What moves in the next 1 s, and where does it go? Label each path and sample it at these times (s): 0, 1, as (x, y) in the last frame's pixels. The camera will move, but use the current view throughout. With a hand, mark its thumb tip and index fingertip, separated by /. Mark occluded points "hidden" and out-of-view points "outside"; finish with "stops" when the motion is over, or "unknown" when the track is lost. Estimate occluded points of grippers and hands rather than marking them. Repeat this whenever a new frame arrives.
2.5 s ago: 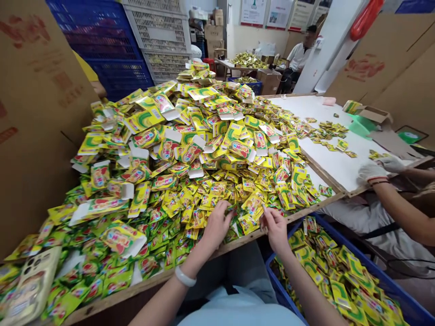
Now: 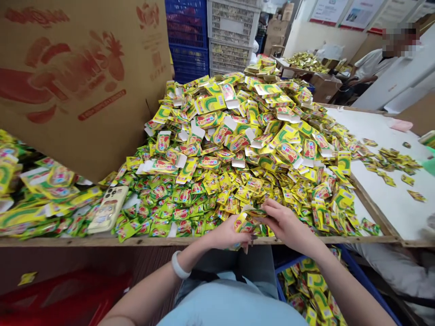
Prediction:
small yellow-green candy carton: (241, 228) (255, 241)
left hand: (256, 240)/(250, 234) (266, 258)/(263, 256)
right hand: (261, 215)/(263, 223) (269, 236)/(272, 243)

